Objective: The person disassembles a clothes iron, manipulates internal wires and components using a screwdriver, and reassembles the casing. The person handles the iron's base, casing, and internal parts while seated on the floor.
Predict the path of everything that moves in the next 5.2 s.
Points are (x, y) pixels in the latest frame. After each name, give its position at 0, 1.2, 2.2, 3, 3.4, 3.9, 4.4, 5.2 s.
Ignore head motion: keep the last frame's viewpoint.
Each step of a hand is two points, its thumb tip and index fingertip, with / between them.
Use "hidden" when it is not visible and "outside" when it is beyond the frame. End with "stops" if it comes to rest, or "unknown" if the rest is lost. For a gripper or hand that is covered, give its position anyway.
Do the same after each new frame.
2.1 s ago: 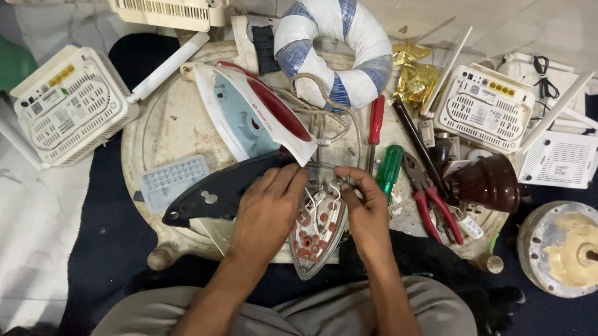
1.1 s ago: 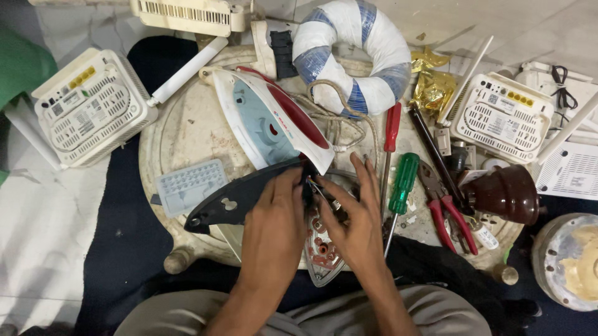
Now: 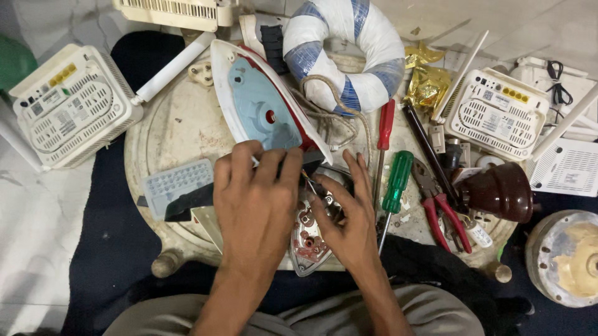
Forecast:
metal iron soleplate with wiring: (316, 222) (313, 222) (317, 222) (304, 251) (297, 262) (284, 248) (313, 252) (260, 241)
black plastic iron inner cover: (245, 183) (272, 128) (266, 136) (265, 135) (263, 135) (255, 155) (283, 136) (258, 164)
white and red iron housing with cord: (266, 105) (282, 89) (275, 94) (276, 96) (279, 104) (277, 123) (297, 116) (284, 132)
left hand: (288, 179)/(294, 148) (293, 138)/(253, 94) (280, 183)/(288, 166) (295, 190)/(304, 181) (289, 190)/(299, 182) (259, 163)/(274, 157) (306, 188)/(313, 163) (303, 195)/(298, 193)
right hand: (315, 201)/(317, 175) (313, 203)/(323, 173) (330, 196)/(350, 171) (327, 210)/(324, 188) (321, 213)/(312, 202) (312, 211)/(302, 218) (338, 210)/(329, 203) (300, 228)/(314, 217)

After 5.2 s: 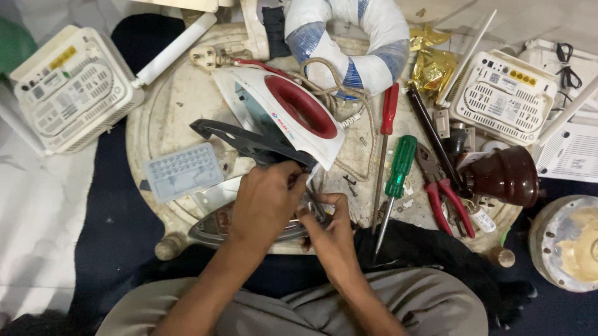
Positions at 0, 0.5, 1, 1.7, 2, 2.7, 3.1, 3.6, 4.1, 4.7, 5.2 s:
metal iron soleplate with wiring: (260, 222) (263, 196) (288, 197) (275, 189) (276, 185) (279, 186) (275, 187) (275, 187) (274, 188) (284, 181) (282, 171)
black plastic iron inner cover: (257, 145) (263, 142) (272, 151) (265, 151) (262, 153) (267, 148) (265, 149) (267, 149) (264, 150) (262, 153) (274, 147)
white and red iron housing with cord: (283, 112) (285, 106) (285, 105) (280, 104) stops
left hand: (303, 176)/(298, 175) (309, 159)/(308, 152) (314, 170)/(317, 159) (308, 181)/(312, 161) (306, 180)/(307, 176) (295, 170)/(300, 163) (305, 173)/(305, 161) (308, 164)/(302, 158) (305, 177)/(308, 157) (223, 172)/(221, 162) (237, 229)/(233, 208)
right hand: (300, 210)/(314, 199) (314, 201)/(324, 185) (332, 195)/(339, 192) (304, 217)/(319, 201) (300, 215)/(319, 191) (309, 209)/(316, 177) (316, 208)/(318, 176) (326, 191)/(319, 178) (324, 194)/(320, 174) (329, 187)/(326, 171) (332, 184)/(335, 176)

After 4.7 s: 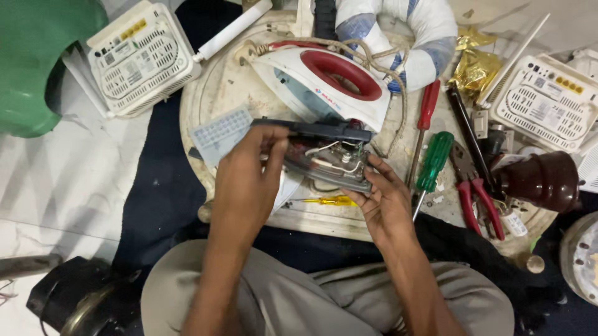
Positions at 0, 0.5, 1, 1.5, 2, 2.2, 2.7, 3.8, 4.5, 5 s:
metal iron soleplate with wiring: (325, 163) (325, 153) (332, 150) (334, 151) (336, 152) (334, 153) (343, 154) (338, 163) stops
black plastic iron inner cover: (313, 131) (320, 129) (325, 126) (326, 128) (329, 130) (329, 131) (336, 133) (328, 140) stops
white plastic iron heel cover: (283, 187) (278, 175) (260, 151) (230, 102) (233, 112) stops
small yellow tester screwdriver: (327, 201) (327, 201) (327, 201) (327, 201) (327, 201) (327, 201) (327, 201) (327, 201) (327, 201) (359, 195)
left hand: (282, 140)/(280, 131) (278, 203)/(276, 182) (285, 171)/(257, 174) (256, 133)/(237, 119) (285, 180)/(295, 173) (325, 218)/(318, 179) (354, 233)/(347, 194) (362, 231)/(355, 197) (330, 191)/(334, 190) (341, 195)/(343, 192)
right hand: (370, 172)/(367, 158) (374, 169)/(377, 163) (376, 164)/(375, 157) (379, 165)/(375, 161) (382, 165)/(378, 161) (385, 166)/(376, 157) (393, 166)/(379, 160) (386, 169)/(380, 163) (400, 169)/(389, 156) (413, 153)/(379, 146)

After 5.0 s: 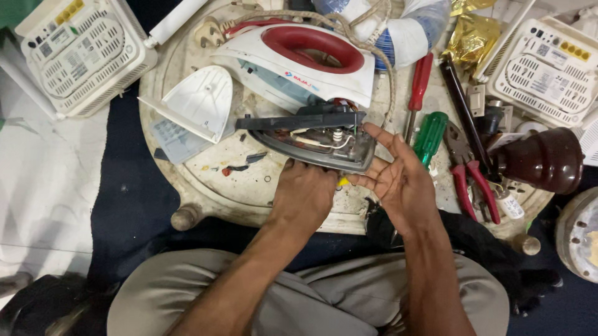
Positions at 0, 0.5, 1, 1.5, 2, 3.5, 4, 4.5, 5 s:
metal iron soleplate with wiring: (318, 147) (311, 126) (311, 124) (304, 126) (302, 134) (309, 155) (318, 172) (329, 193) (336, 197)
black plastic iron inner cover: (303, 120) (301, 106) (302, 104) (296, 107) (293, 113) (302, 119) (306, 128) (317, 144) (329, 151)
small yellow tester screwdriver: (343, 182) (328, 171) (323, 172) stops
left hand: (324, 182)/(328, 178) (310, 148)/(317, 145) (301, 147)/(315, 139) (294, 150)/(309, 144) (302, 167)/(308, 165) (313, 132)/(317, 109) (313, 137)/(310, 114) (341, 155)/(330, 136) (356, 171)/(344, 136)
right hand: (399, 134)/(363, 126) (385, 155)/(391, 140) (316, 229)/(307, 202) (391, 182)/(393, 165) (350, 173)/(344, 162) (338, 178)/(361, 137) (382, 155)/(358, 156) (391, 161)/(358, 152) (400, 155)/(364, 152)

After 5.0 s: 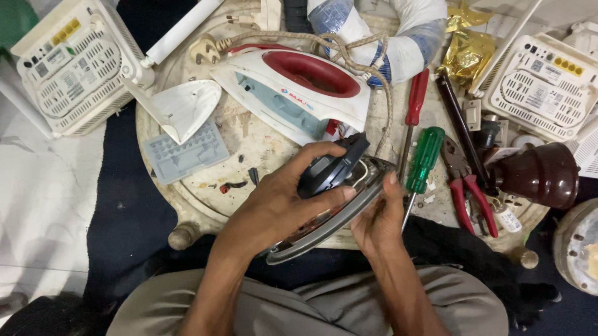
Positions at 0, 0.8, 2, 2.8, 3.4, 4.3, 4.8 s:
metal iron soleplate with wiring: (332, 213) (328, 216) (328, 214) (351, 223) (354, 213) (345, 208) (337, 202)
black plastic iron inner cover: (322, 173) (319, 170) (323, 180) (334, 194) (362, 199) (357, 198) (349, 193)
white and red iron housing with cord: (299, 93) (296, 96) (296, 99) (290, 96) (284, 96) (280, 91) (280, 90)
left hand: (349, 195)/(338, 157) (346, 193)/(343, 153) (349, 190)/(347, 163) (357, 190)/(364, 160) (353, 194)/(314, 163) (332, 157)/(316, 134) (314, 160)/(313, 156)
right hand: (394, 173)/(360, 167) (383, 178)/(356, 166) (378, 179)/(351, 169) (374, 167)/(353, 165) (388, 162)/(364, 160) (378, 168)/(377, 139) (369, 170)/(381, 150)

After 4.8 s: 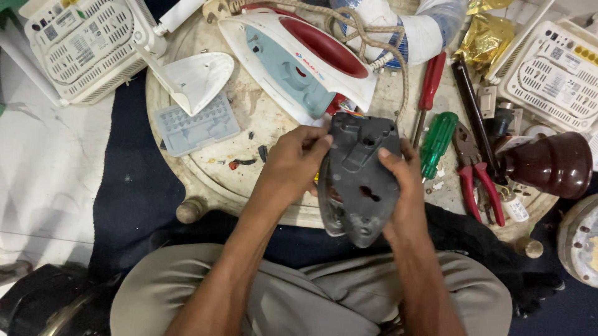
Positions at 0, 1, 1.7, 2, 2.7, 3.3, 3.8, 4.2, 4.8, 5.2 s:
metal iron soleplate with wiring: (349, 185) (356, 179) (338, 196) (339, 197) (338, 192) (339, 192) (340, 184) (341, 176) (345, 173) (336, 170)
black plastic iron inner cover: (363, 175) (344, 172) (300, 154) (297, 152) (319, 159) (325, 153) (330, 156) (336, 159) (342, 163) (342, 159)
white and red iron housing with cord: (301, 65) (301, 59) (293, 66) (292, 67) (293, 59) (294, 58) (291, 47) (291, 53) (287, 47) (296, 41)
left hand: (330, 139)/(328, 138) (332, 237)/(307, 161) (287, 175)/(291, 146) (275, 175)/(274, 141) (311, 194)/(295, 149) (339, 186)/(303, 130) (340, 193)/(307, 131) (349, 200)/(315, 137) (336, 177)/(307, 133) (323, 154)/(313, 134)
right hand: (387, 152)/(396, 135) (383, 162)/(390, 140) (376, 155)/(368, 149) (373, 153)/(365, 149) (376, 148)/(367, 137) (371, 145)/(364, 135) (375, 140)/(363, 126) (380, 140)/(366, 125) (366, 141)/(366, 122) (373, 136)/(371, 119)

